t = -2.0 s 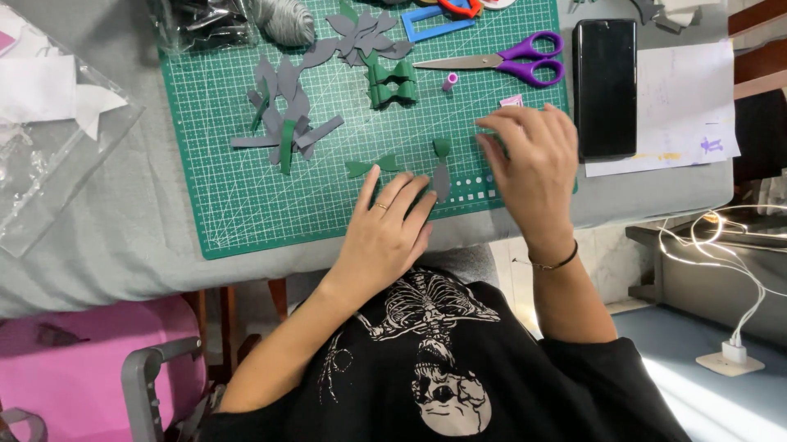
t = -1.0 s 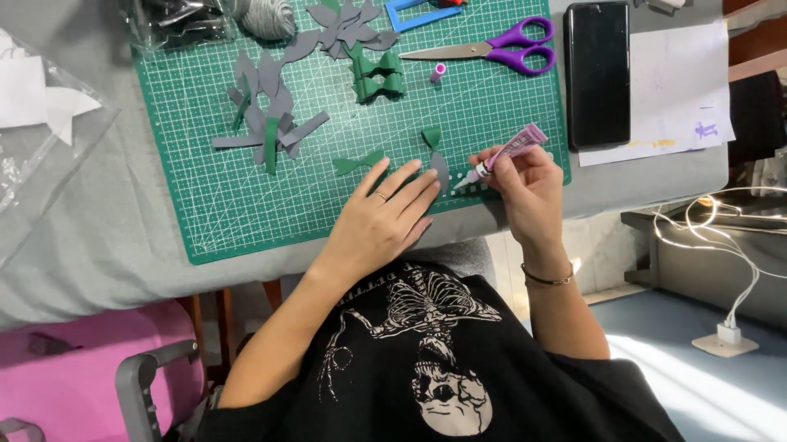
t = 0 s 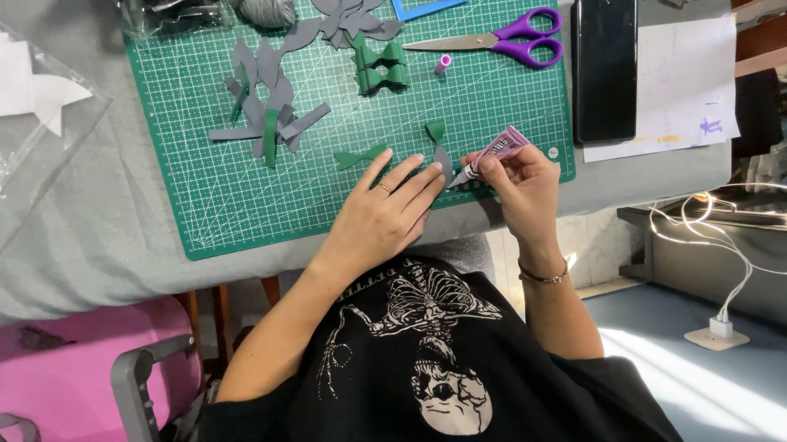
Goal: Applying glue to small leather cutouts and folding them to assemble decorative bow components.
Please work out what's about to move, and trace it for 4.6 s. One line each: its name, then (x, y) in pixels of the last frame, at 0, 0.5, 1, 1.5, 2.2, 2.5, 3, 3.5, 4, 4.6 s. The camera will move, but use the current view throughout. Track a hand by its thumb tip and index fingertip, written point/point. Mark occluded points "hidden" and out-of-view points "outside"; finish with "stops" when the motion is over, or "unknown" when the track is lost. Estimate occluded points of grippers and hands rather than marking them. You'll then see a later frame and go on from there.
pink glue tube: (491, 155) (489, 153) (489, 154) (490, 154) (517, 130) (529, 109) stops
left hand: (429, 207)/(444, 176) (428, 208)/(444, 178) (428, 207)/(444, 178) (429, 206)/(445, 178) (432, 157)/(424, 172) (444, 162)/(431, 169) (444, 166)/(443, 159) (442, 188)/(448, 174) (442, 203)/(442, 175) (450, 210)/(449, 175)
right hand: (478, 154)/(483, 154) (476, 155)/(480, 152) (475, 153)/(480, 151) (479, 152)/(485, 149) (513, 117)/(526, 87) (480, 144)/(480, 136) (459, 162)/(462, 159) (460, 165)/(465, 160) (455, 164)/(464, 162) (454, 159)/(464, 163)

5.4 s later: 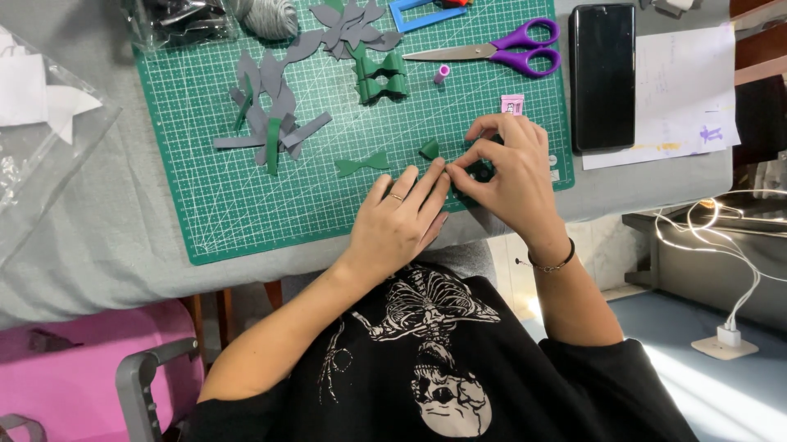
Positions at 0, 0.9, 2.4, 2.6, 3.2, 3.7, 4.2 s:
pink glue tube: (513, 106) (513, 106) (550, 127) (539, 133) stops
right hand: (450, 164)/(461, 166) (527, 142)/(535, 147) (545, 125)/(552, 114) (541, 131)/(552, 118) stops

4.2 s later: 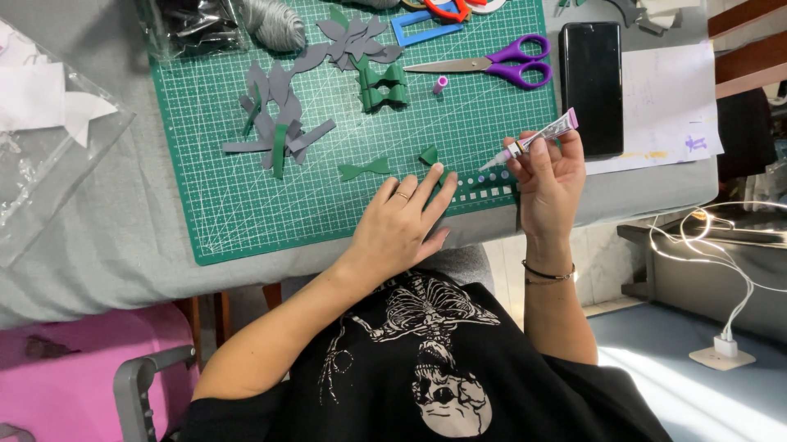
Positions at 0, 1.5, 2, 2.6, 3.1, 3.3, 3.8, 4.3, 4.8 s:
pink glue tube: (535, 138) (537, 141) (531, 155) (438, 167) (425, 165) (427, 165) (427, 159) (413, 165) (409, 166)
flat green leather bow tail cutout: (364, 168) (364, 168) (365, 168) (366, 194) stops
left hand: (449, 226)/(455, 180) (448, 221)/(450, 178) (365, 189)/(349, 159) (354, 206)/(356, 189) (357, 220)/(358, 194) stops
right hand: (540, 142)/(550, 127) (544, 144)/(554, 130) (540, 153)/(543, 141) (442, 165)/(441, 158) (423, 164)/(430, 159) (422, 163)/(430, 157) (422, 164)/(423, 152) (403, 165)/(409, 159) (396, 168)/(403, 161)

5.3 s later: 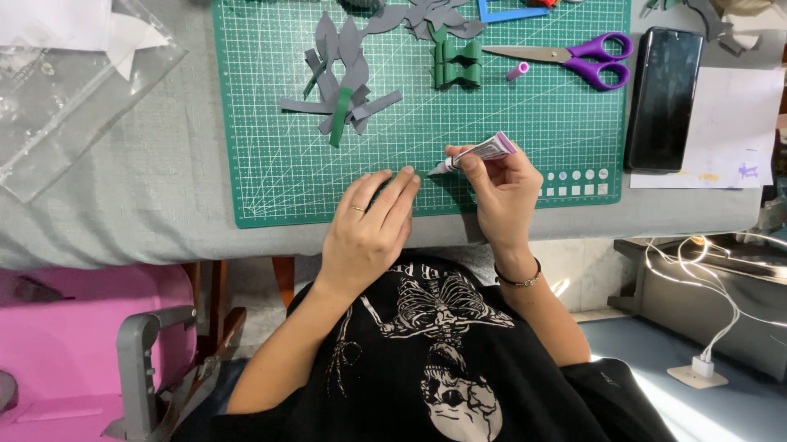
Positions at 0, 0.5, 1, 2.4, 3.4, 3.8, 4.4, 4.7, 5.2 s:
pink glue tube: (476, 155) (475, 156) (478, 156) (555, 137) stops
green and grey leather bow loop piece: (494, 147) (494, 147) (494, 147) (494, 147) (414, 183) (421, 184) (440, 176) (436, 175) (430, 175)
flat green leather bow tail cutout: (424, 178) (424, 178) (424, 178) (424, 178) (424, 178) (424, 178) (435, 181) (440, 183) (433, 181)
left hand: (407, 202)/(417, 178) (408, 202)/(417, 178) (406, 202)/(417, 178) (407, 208)/(413, 184) (414, 204)/(421, 159) (407, 195)/(414, 164) (431, 197)/(435, 168) (423, 183)/(432, 173) (419, 180)/(425, 172)
right hand: (460, 154)/(464, 149) (459, 156)/(465, 152) (460, 155)/(467, 152) (506, 172)/(521, 152) (465, 182)/(468, 166) (448, 198)/(451, 175) (455, 183)/(462, 156) (452, 183)/(454, 162) (449, 180)/(446, 176)

